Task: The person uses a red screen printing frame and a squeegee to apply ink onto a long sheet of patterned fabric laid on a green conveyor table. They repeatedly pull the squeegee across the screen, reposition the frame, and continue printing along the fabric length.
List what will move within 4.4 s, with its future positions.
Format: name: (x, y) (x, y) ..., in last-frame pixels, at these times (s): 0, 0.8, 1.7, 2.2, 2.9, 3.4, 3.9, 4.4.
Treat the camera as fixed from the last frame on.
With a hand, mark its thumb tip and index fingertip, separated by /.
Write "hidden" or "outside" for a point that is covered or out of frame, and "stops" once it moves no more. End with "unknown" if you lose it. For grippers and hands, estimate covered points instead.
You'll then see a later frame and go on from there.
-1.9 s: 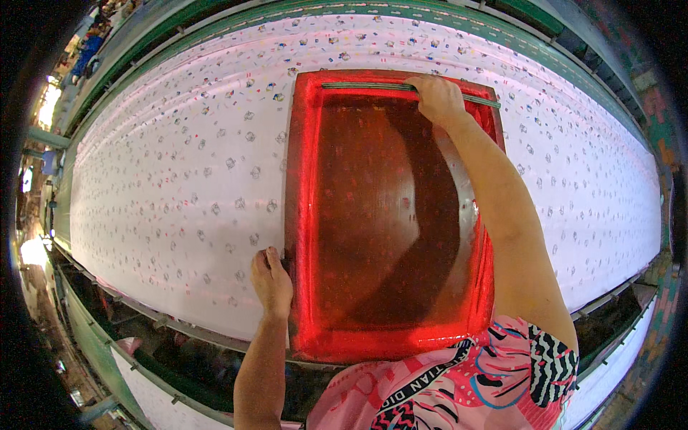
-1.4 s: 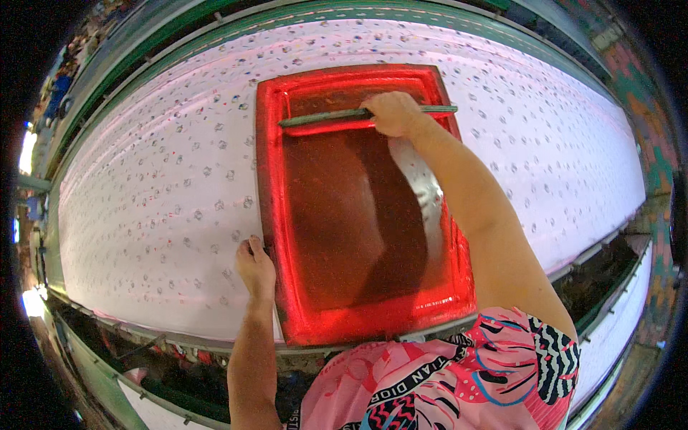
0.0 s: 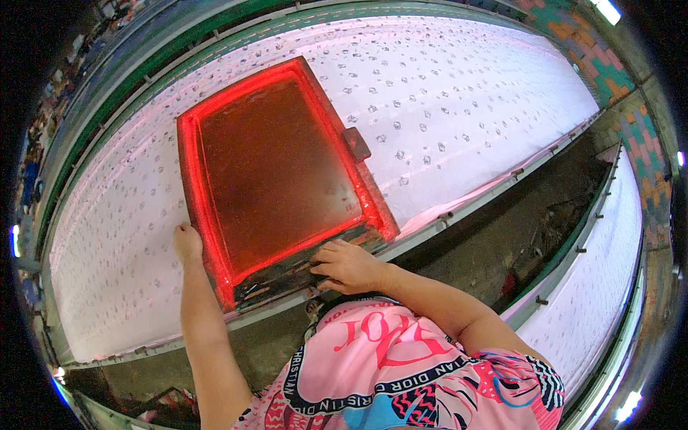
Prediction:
red screen printing frame: (277, 177) (278, 170) (345, 126) (443, 103) (473, 99) (454, 114) (466, 109) (466, 108)
long dark squeegee: (307, 269) (310, 269) (377, 224) (480, 178) (509, 167) (511, 162) (509, 162) (487, 133)
left hand: (185, 221)/(185, 227) (185, 227)/(187, 236) (218, 185)/(226, 189) (351, 136)/(357, 144) (406, 124)/(411, 132) (400, 130)/(402, 140) (415, 118)/(406, 129) (417, 118)/(410, 130)
right hand: (325, 288)/(316, 268) (359, 163)/(366, 141) (422, 104)/(418, 98) (493, 99)/(488, 96) (516, 104)/(511, 100) (522, 169)/(513, 160) (515, 166)/(503, 157) (491, 135)/(482, 128)

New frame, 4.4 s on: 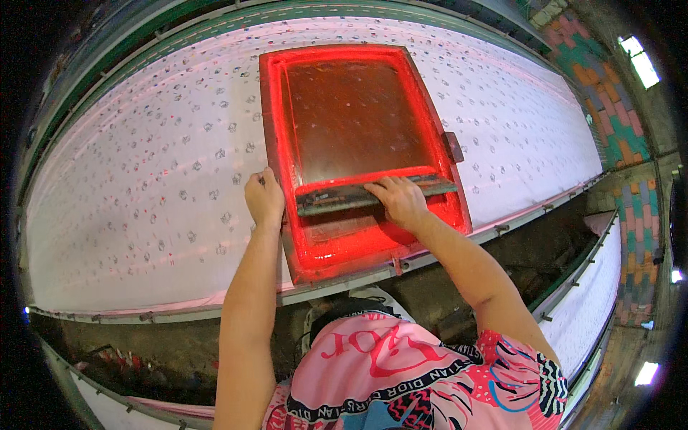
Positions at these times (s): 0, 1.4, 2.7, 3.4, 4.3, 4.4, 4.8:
red screen printing frame: (359, 153) (352, 145) (359, 150) (347, 152) (374, 139) (390, 134) (471, 125)
long dark squeegee: (376, 195) (344, 59) (392, 245) (363, 256) (392, 249) (408, 242) (486, 207)
left hand: (267, 168)/(267, 178) (253, 189)/(254, 198) (257, 166)/(253, 175) (245, 174)/(237, 187) (234, 184)/(239, 195) (247, 175)/(253, 186) (368, 132)/(374, 141)
right hand: (384, 198)/(370, 187) (350, 60)/(342, 57) (388, 260)/(384, 234) (451, 177)/(457, 157) (455, 147)/(450, 134) (466, 141)/(462, 128) (516, 132)/(513, 124)

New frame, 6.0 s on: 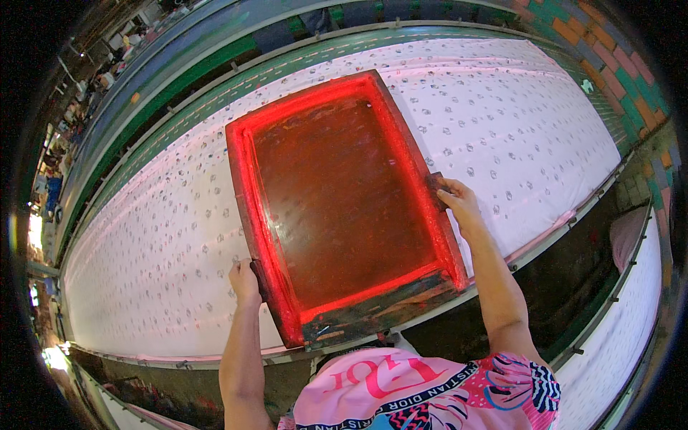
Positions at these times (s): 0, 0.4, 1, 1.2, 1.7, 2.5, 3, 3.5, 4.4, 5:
red screen printing frame: (340, 204) (344, 215) (339, 224) (337, 224) (334, 221) (333, 208) (334, 208) (339, 217) (345, 225) (339, 209)
long dark squeegee: (378, 307) (375, 310) (379, 303) (378, 311) (346, 236) (308, 122) (316, 120) (333, 166) (377, 303) (383, 313)
left hand: (247, 258)/(254, 263) (252, 257)/(259, 263) (255, 246)/(261, 253) (253, 246)/(262, 253) (251, 251)/(262, 258) (247, 265)/(252, 271) (248, 266)/(253, 271) (247, 258)/(255, 265) (249, 250)/(255, 252) (238, 253)/(238, 259)
right hand: (436, 195)/(438, 184) (399, 327)/(381, 314) (384, 314)/(371, 299) (385, 322)/(367, 305) (350, 241)/(334, 232) (313, 127)/(298, 121) (318, 120)/(306, 118) (332, 171)/(325, 168) (373, 317)/(366, 302) (414, 310)/(408, 294)

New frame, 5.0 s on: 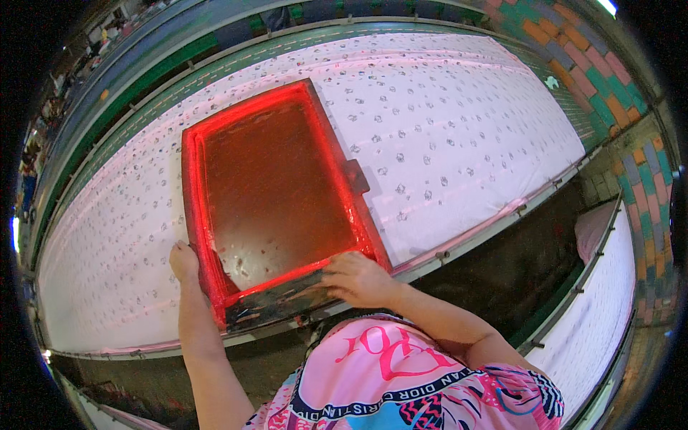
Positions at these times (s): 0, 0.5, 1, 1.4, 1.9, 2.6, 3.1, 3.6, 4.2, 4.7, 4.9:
red screen printing frame: (275, 198) (276, 202) (278, 196) (298, 180) (415, 136) (472, 129) (477, 129) (459, 144) (472, 141) stops
long dark squeegee: (301, 297) (300, 306) (302, 300) (319, 290) (443, 226) (505, 203) (510, 199) (512, 198) (511, 200) (490, 165) (473, 135)
left hand: (180, 240)/(182, 246) (179, 243)/(181, 252) (183, 246)/(186, 257) (186, 238)/(193, 246) (285, 176)/(292, 181) (400, 158)/(402, 164) (409, 157)/(410, 163) (401, 163)/(401, 171) (418, 148)/(409, 157) (418, 149)/(412, 160) (416, 152)/(412, 163)
right hand: (333, 295)/(326, 278) (365, 209)/(373, 183) (354, 201)/(360, 182) (372, 170)/(373, 152) (479, 130)/(475, 125) (520, 136)/(516, 133) (523, 141)/(520, 134) (524, 205)/(514, 197) (517, 203)/(507, 193) (495, 168)/(485, 157) (478, 139)/(468, 130)

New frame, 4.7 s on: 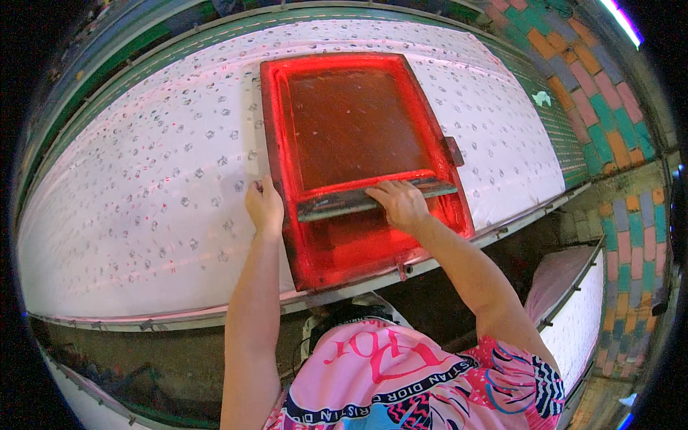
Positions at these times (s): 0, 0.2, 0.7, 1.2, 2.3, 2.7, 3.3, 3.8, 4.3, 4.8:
red screen printing frame: (361, 161) (357, 162) (352, 155) (350, 151) (363, 162) (362, 162) (345, 155) (370, 151) (373, 148) (433, 136)
long dark squeegee: (376, 199) (363, 154) (344, 80) (343, 64) (385, 197) (396, 245) (409, 251) (389, 258) (392, 258) (449, 231)
left hand: (264, 174)/(265, 185) (261, 179)/(263, 190) (252, 191)/(251, 200) (250, 196)/(248, 207) (261, 176)/(257, 186) (261, 171)/(255, 179) (241, 182)/(235, 192) (240, 185)/(234, 199) (238, 187)/(233, 202) (287, 143)/(303, 163)
right hand: (385, 204)/(368, 188) (372, 160)/(356, 147) (348, 85)/(336, 76) (350, 67)/(337, 60) (392, 202)/(378, 194) (395, 258)/(389, 238) (441, 225)/(440, 209) (444, 172)/(443, 155) (452, 164)/(447, 150) (496, 141)/(492, 129)

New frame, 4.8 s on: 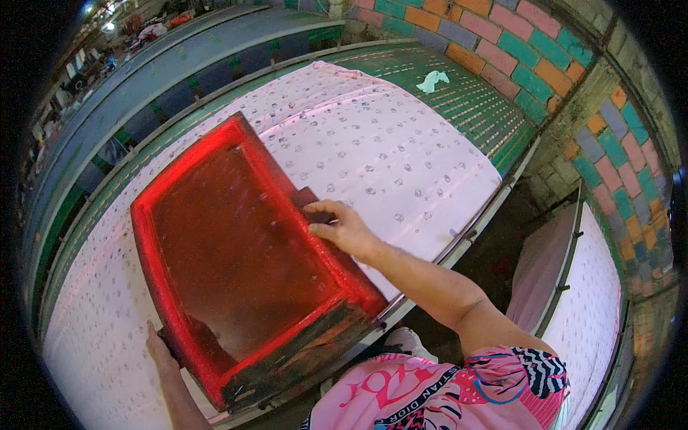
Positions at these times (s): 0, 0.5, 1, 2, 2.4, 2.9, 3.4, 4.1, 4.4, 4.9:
red screen printing frame: (243, 262) (352, 185) (387, 168) (386, 174) (387, 174) (385, 173) (387, 174) (379, 172) (378, 174) (387, 180)
long dark squeegee: (299, 357) (411, 268) (447, 238) (451, 227) (453, 221) (431, 209) (378, 154) (338, 107) (339, 109) (367, 135)
left hand: (148, 320)/(166, 330) (241, 252)/(263, 258) (308, 231)/(314, 239) (329, 221)/(327, 232) (334, 208)/(334, 217) (335, 208)/(332, 216) (329, 222)/(327, 232) (326, 234)/(324, 242) (327, 237)/(325, 245) (326, 226)/(322, 236)
right hand: (311, 229)/(308, 210) (419, 163)/(413, 156) (454, 146)/(448, 141) (469, 224)/(453, 221) (465, 218)/(448, 218) (442, 209)/(424, 203) (383, 156)/(368, 152) (343, 110)/(330, 108) (341, 112)/(331, 109) (372, 137)/(364, 138)

